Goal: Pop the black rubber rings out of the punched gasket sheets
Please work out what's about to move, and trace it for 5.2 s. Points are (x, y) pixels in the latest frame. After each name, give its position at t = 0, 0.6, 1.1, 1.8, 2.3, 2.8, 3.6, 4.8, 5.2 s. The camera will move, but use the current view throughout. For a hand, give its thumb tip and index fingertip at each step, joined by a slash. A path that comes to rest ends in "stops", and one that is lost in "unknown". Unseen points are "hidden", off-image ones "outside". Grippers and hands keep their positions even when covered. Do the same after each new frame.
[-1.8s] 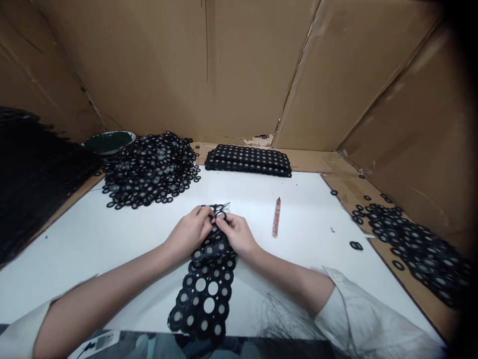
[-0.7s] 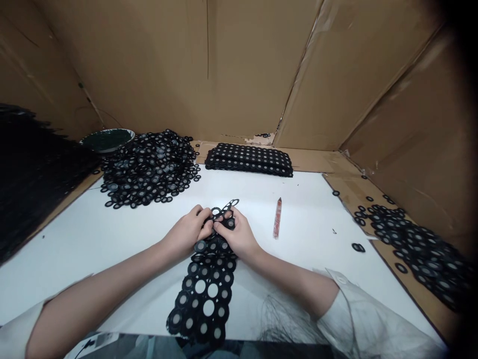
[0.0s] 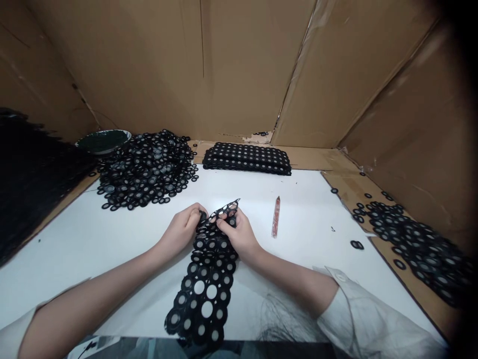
black punched rubber gasket sheet: (208, 269) (208, 269) (207, 271) (213, 258) (216, 252) (201, 230) (220, 248) (220, 248) (219, 239)
left hand: (198, 209)/(206, 219) (208, 218)/(212, 218) (207, 223)/(212, 229) (131, 140)/(126, 129) (161, 171)/(165, 167) (201, 220)/(211, 210) (201, 208)/(203, 221) (203, 219)/(198, 236) (219, 243)/(215, 249)
right hand: (219, 219)/(224, 218) (221, 217)/(224, 215) (216, 220)/(225, 217) (224, 211)/(226, 214) (233, 204)/(228, 206) unknown

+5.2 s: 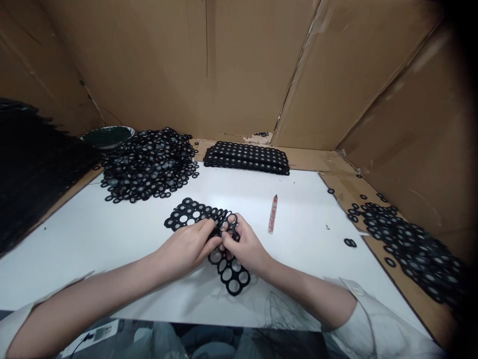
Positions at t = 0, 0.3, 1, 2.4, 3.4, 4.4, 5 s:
black punched rubber gasket sheet: (217, 231) (217, 232) (218, 238) (220, 234) (218, 254) (220, 249) (223, 238)
left hand: (217, 235)/(213, 240) (218, 238)/(214, 240) (195, 204)/(199, 210) (217, 234)/(218, 235) (202, 211)/(208, 214) (208, 204)/(206, 216) (213, 227)/(210, 239)
right hand: (221, 232)/(228, 229) (220, 240)/(227, 230) (219, 239)/(221, 232) (220, 235)/(223, 236) (217, 238)/(221, 247) (219, 236)/(219, 241) (218, 237)/(218, 232)

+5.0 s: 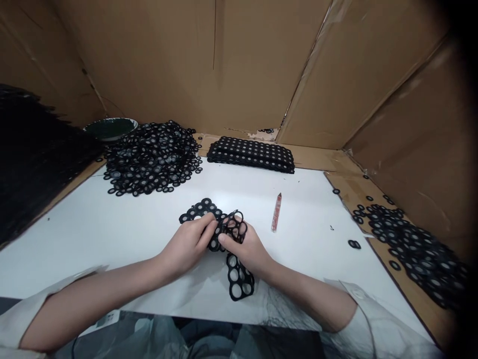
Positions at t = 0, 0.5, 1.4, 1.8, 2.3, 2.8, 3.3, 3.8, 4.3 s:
black punched rubber gasket sheet: (226, 234) (228, 235) (228, 235) (225, 241) (225, 263) (226, 266) (226, 266) (235, 264) (243, 256)
left hand: (216, 223)/(213, 235) (220, 220)/(213, 235) (224, 225)/(218, 236) (195, 191)/(197, 202) (220, 221)/(219, 227) (230, 238)/(224, 229) (221, 211)/(219, 220) (159, 127)/(151, 127) (178, 140)/(172, 131)
right hand: (221, 234)/(222, 229) (222, 232)/(224, 233) (221, 233)/(223, 229) (220, 242)/(222, 235) (218, 234)/(209, 249) (221, 246)/(218, 259) (225, 243)/(222, 253) (233, 256)/(224, 239) (245, 238)/(236, 237)

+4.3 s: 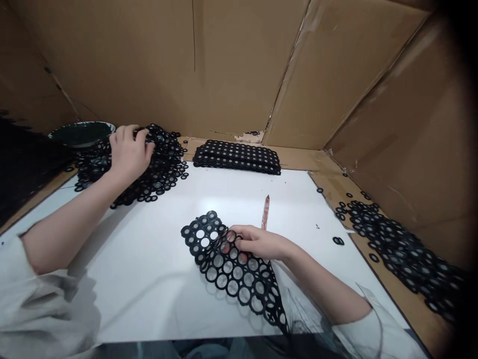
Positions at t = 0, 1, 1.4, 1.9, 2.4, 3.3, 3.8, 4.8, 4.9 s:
black punched rubber gasket sheet: (232, 267) (229, 276) (231, 280) (232, 280) (232, 283) (233, 282) (232, 286) (231, 303) (231, 297)
left hand: (159, 147)/(152, 137) (190, 216)/(195, 218) (197, 236)/(201, 239) (209, 250)/(205, 247) (207, 249)/(201, 251) (193, 223)/(195, 230) (182, 211)/(185, 223) (214, 249)/(210, 247) (210, 236)/(208, 245)
right hand: (234, 247)/(225, 247) (218, 243)/(218, 239) (213, 244)/(219, 234) (210, 245)/(214, 255) (209, 249)/(208, 255) (210, 243)/(203, 247) (210, 256)/(203, 257) (205, 259)/(200, 267) (207, 254)/(199, 266)

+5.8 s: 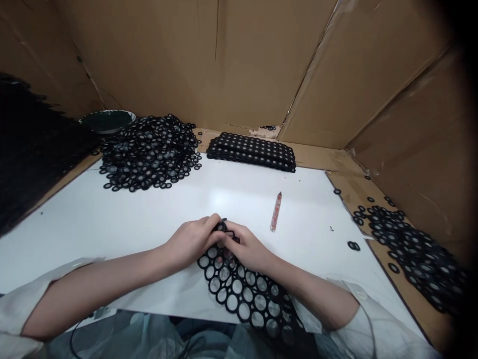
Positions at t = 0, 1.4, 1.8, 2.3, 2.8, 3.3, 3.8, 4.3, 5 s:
left hand: (223, 231)/(221, 231) (220, 225)/(223, 227) (197, 193)/(201, 199) (218, 232)/(223, 229) (219, 235)/(218, 236) (195, 190)/(201, 187) (222, 230)/(221, 226) unknown
right hand: (219, 235)/(215, 239) (216, 239)/(225, 237) (220, 232)/(233, 239) (216, 238)/(220, 243) (216, 241)/(219, 247) (228, 222)/(232, 224) (228, 223)/(224, 222) (225, 224)/(229, 238) (221, 227)/(225, 229)

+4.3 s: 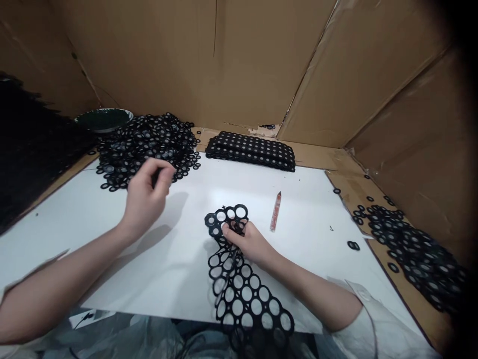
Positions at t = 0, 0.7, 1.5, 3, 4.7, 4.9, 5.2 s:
black punched rubber gasket sheet: (243, 285) (239, 287) (240, 287) (238, 285) hidden (239, 244) (219, 216)
right hand: (223, 225)/(227, 239) (219, 227)/(223, 229) (220, 228)/(222, 231) (224, 226)/(227, 223) unknown

